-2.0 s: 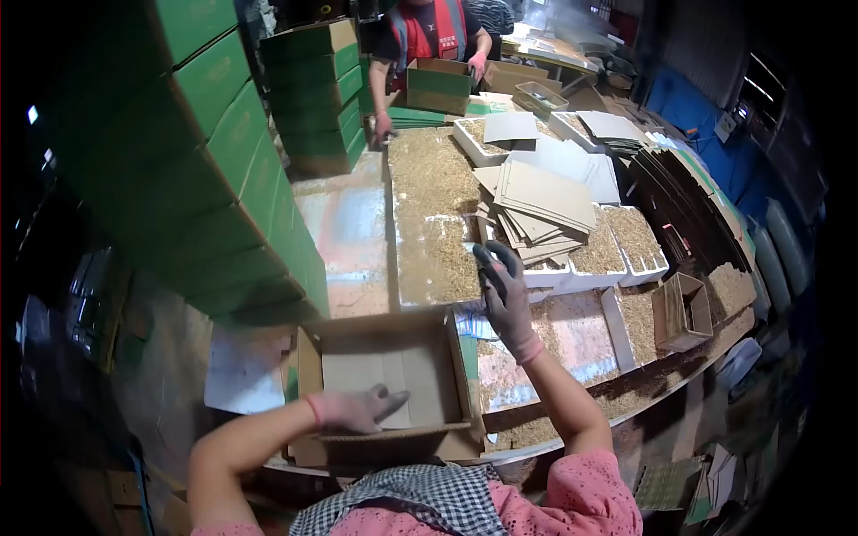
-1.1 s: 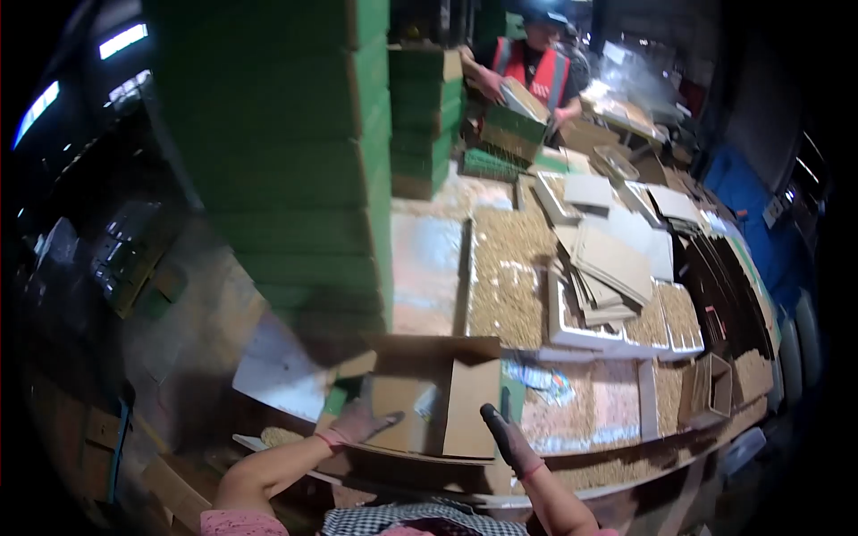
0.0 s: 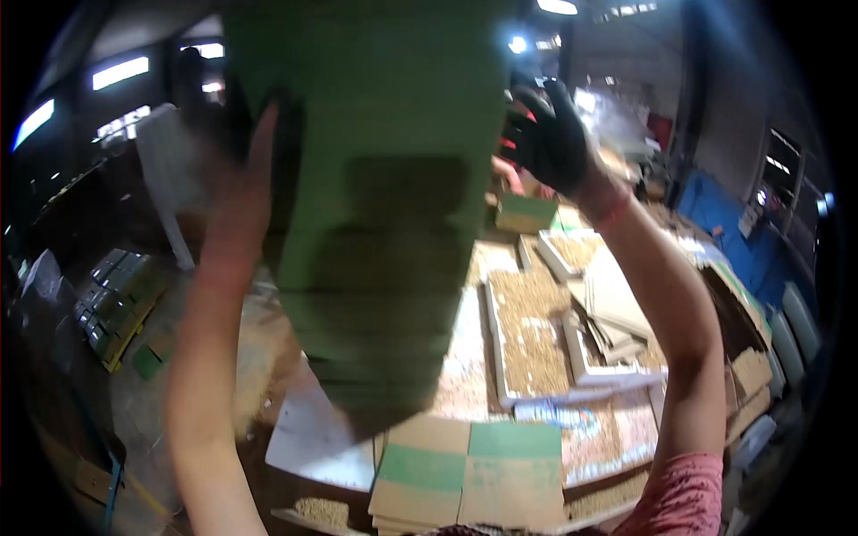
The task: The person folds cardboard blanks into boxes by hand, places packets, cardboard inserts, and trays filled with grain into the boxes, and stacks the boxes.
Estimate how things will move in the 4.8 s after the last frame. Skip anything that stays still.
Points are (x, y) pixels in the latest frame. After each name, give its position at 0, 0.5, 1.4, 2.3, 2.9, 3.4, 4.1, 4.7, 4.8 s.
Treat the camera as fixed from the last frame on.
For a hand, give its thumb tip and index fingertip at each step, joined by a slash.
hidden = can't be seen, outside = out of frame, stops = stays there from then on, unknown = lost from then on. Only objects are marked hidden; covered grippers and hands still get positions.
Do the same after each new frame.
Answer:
green and brown cardboard box: (466, 474) (485, 470) (542, 424) (531, 463) (510, 480) (466, 479) (469, 469) (507, 457) (497, 459)
white foam tray of grain: (532, 359) (532, 359) (532, 359) (532, 359) (532, 359) (529, 353) (540, 357) (514, 453) (473, 461)
left hand: (276, 151)/(251, 97) (414, 459)/(387, 441) (483, 381)/(479, 352) (542, 455)/(542, 404) (451, 464)/(450, 426) (395, 471)/(399, 435) (395, 450)/(405, 426) (449, 432)/(461, 407) (441, 437)/(453, 410)
right hand: (547, 85)/(510, 84) (563, 452)/(572, 438) (568, 449)/(572, 432) (593, 424)/(587, 408) (455, 531)/(453, 516) (535, 375)/(525, 384) (588, 369)/(562, 369) (553, 429)/(544, 441) (517, 448)/(517, 443)

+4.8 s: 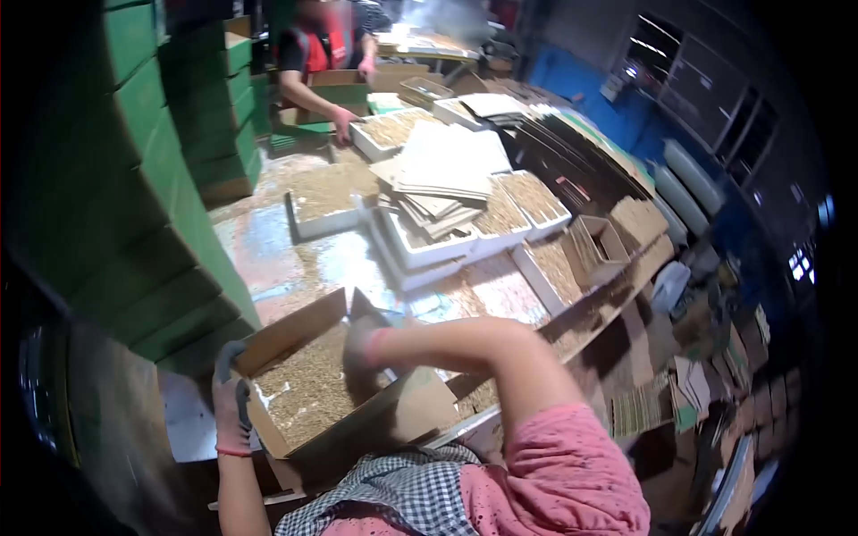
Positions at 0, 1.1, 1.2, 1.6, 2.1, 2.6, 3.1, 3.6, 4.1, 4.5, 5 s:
tall stack of green boxes: (114, 221) (114, 221) (114, 221) (114, 221) (114, 221) (114, 221) (122, 169) (167, 189) (144, 184) (151, 166) (128, 195)
green and brown cardboard box: (326, 382) (307, 383) (314, 376) (317, 379) (317, 384) (319, 378) (324, 373) (324, 373) (324, 373) (324, 373) (334, 378)
white foam tray of grain: (315, 389) (321, 366) (321, 366) (313, 385) hidden hidden hidden hidden hidden hidden hidden
small blue and white packet: hidden (313, 357) (313, 357) (291, 394) hidden hidden hidden hidden hidden hidden hidden
flat cardboard insert: (445, 162) (442, 172) (441, 172) (404, 178) (299, 399) (302, 396) (297, 396) hidden hidden hidden (305, 382)
left hand: (246, 378)/(245, 346) (310, 362)/(303, 334) (273, 370)/(256, 342) (250, 385)/(228, 357) (235, 392)/(215, 365) (272, 420)/(243, 397) (187, 370)/(188, 354) (169, 358)/(181, 331) (167, 265)/(151, 257) unknown
right hand: (359, 360)/(360, 354) (411, 187)/(440, 156) (415, 193)/(445, 162) (410, 185)/(398, 160) (319, 437)/(288, 427) (364, 353)/(342, 336) outside (216, 52)/(226, 25) (242, 86)/(249, 62) (273, 115)/(278, 89) (377, 344)/(385, 333)

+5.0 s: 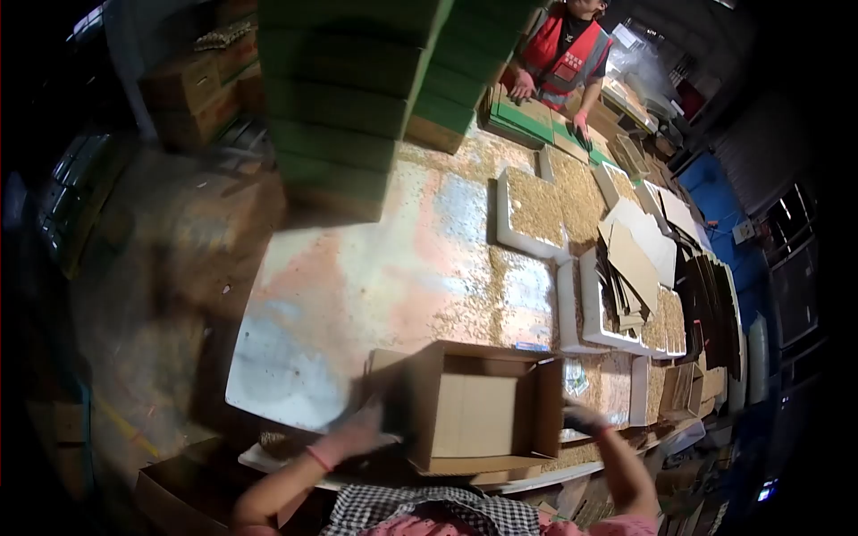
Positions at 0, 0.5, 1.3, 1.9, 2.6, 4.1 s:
green and brown cardboard box: (483, 409) (365, 285) (400, 268) stops
flat cardboard insert: (476, 415) (369, 296) (399, 263) stops
green and brown cardboard box: (454, 432) (454, 432) (445, 404) (573, 272) (529, 248) (479, 382)
left hand: (406, 435)/(385, 387) (296, 317)/(291, 292) (430, 405)/(406, 378) (413, 447)/(370, 437) (427, 459)/(418, 439) (581, 448)/(579, 420)
right hand: (553, 407)/(547, 390) (440, 289)/(437, 277) (566, 406)/(582, 387) (658, 392)/(652, 380) (606, 343)/(605, 333) (617, 428)/(627, 408)

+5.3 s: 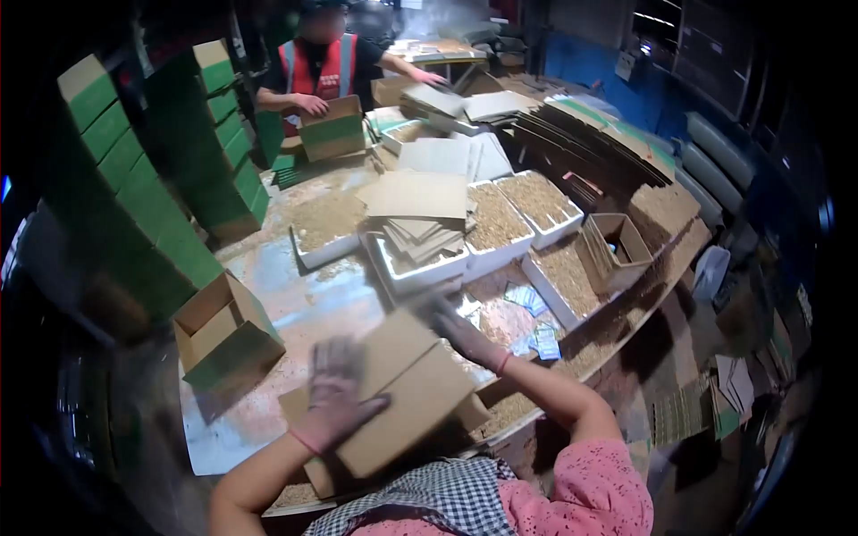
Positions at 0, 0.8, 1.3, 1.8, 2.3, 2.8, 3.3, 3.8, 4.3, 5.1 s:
green and brown cardboard box: (389, 395) (374, 399) (388, 383) (393, 380) (393, 380) (387, 387) (394, 373) (402, 381) (387, 379) (369, 394)
pile of blue and white packets: (534, 319) (534, 319) (499, 291) (479, 303) stops
small brown carton of packets: (614, 252) (614, 252) (614, 252) (617, 247) (647, 231) (638, 226) stops
white foam tray of grain: (570, 276) (570, 276) (570, 276) (570, 276) (570, 276) (575, 271) (535, 298) (400, 380) (386, 388) hidden
flat cardboard insert: (418, 196) (418, 196) (418, 196) (418, 196) (418, 196) (418, 196) (418, 196) (418, 196) (415, 192) (368, 395)
left hand: (383, 397)/(355, 344) (296, 407)/(278, 374) (327, 391)/(308, 354) (330, 383)/(305, 350) (329, 393)/(302, 361) (314, 391)/(294, 356) (318, 374)/(319, 352) (324, 386)/(330, 346) (307, 392)/(308, 362) (294, 386)/(268, 356)
right hand: (436, 324)/(432, 305) (406, 405)/(397, 380) (501, 293)/(513, 278) (617, 274)/(644, 281) (642, 247)/(650, 236) (595, 286)/(607, 295) (598, 308)/(583, 302) (426, 346)/(426, 343) (400, 228)/(409, 180) (401, 376)/(384, 364)

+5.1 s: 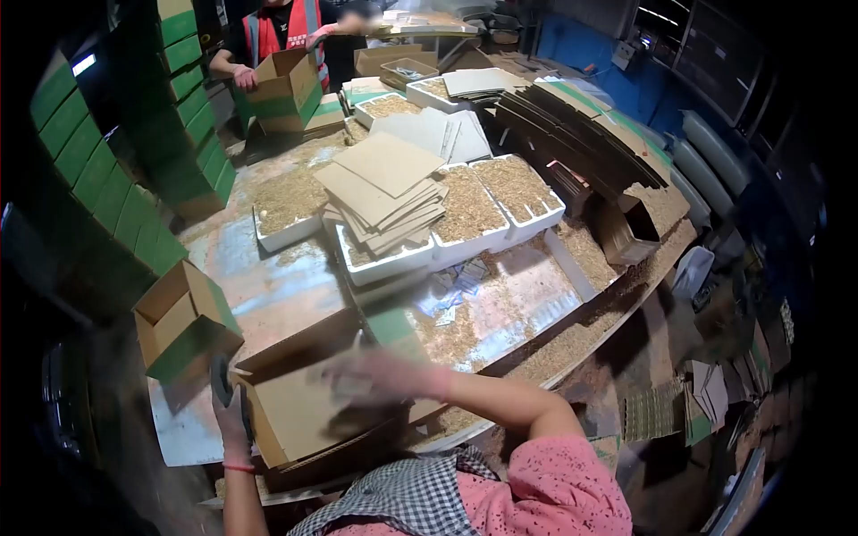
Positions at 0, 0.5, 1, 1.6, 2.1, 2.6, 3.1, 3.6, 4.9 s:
green and brown cardboard box: (319, 399) (332, 389) (310, 394) (302, 366) (178, 281) (167, 307) stops
flat cardboard insert: (315, 405) (339, 398) (311, 408) (306, 384) (173, 293) (153, 309) stops
small blue and white packet: hidden (476, 283) (323, 419) (313, 396) (205, 307) (174, 335) hidden hidden hidden
green and brown cardboard box: (399, 355) (399, 355) (399, 355) (399, 355) (399, 355) (399, 355) (339, 385) (305, 344) (292, 366)
left hand: (245, 388)/(219, 356) (333, 405)/(309, 373) (223, 421)/(212, 407) (266, 398)/(236, 369) (167, 367)/(162, 355) (191, 404)/(184, 397) (309, 455)/(299, 414) (243, 354)/(239, 312) (270, 372)/(241, 318)
right hand: (347, 389)/(329, 376) (480, 291)/(481, 284) (383, 359)/(361, 344) (354, 338)/(362, 325) (205, 261)/(214, 257) (290, 326)/(297, 303) (417, 356)/(429, 341) (338, 349)/(329, 323) (371, 371)/(369, 353)

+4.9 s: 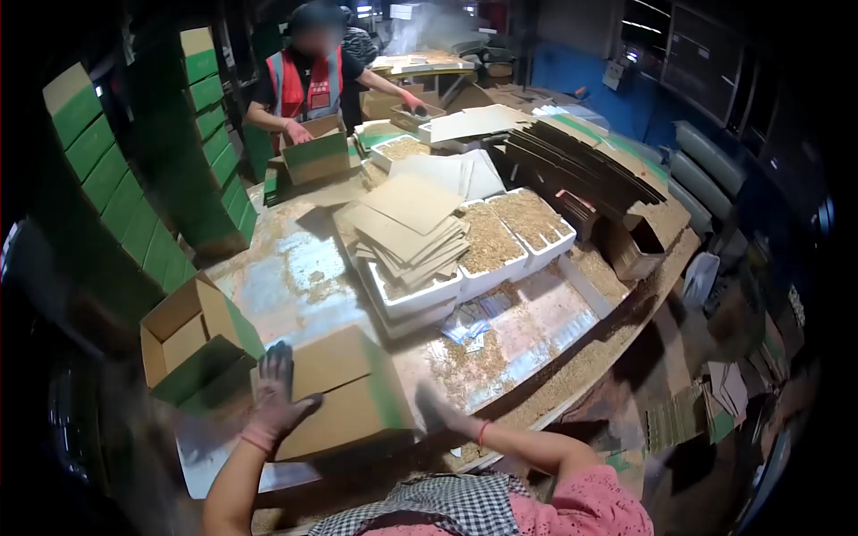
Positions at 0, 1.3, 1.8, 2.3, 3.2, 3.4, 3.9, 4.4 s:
green and brown cardboard box: (335, 395) (396, 391) (417, 446) (403, 372) (393, 393) (424, 380) (415, 389) (376, 413)
white foam tray of grain: (488, 243) (551, 311) (429, 385) (383, 412) hidden hidden hidden hidden
flat cardboard insert: (410, 202) (410, 202) (410, 202) (410, 202) (362, 429) (374, 429) stops
small blue and white packet: hidden hidden hidden hidden hidden hidden (479, 314) (380, 404)
left hand: (317, 400)/(287, 349) (318, 404)/(316, 386) (353, 381)/(362, 344) (309, 408)/(305, 386) (291, 409)/(280, 385) (330, 415)/(309, 387) (335, 434)/(323, 406) (308, 431)/(276, 404)
right hand: (412, 396)/(407, 381) (594, 326)/(582, 322) (479, 354)/(481, 331) (407, 339)/(413, 329) (413, 441)/(408, 429) (451, 322)/(449, 313) (470, 327)/(477, 323) (416, 380)/(406, 371)

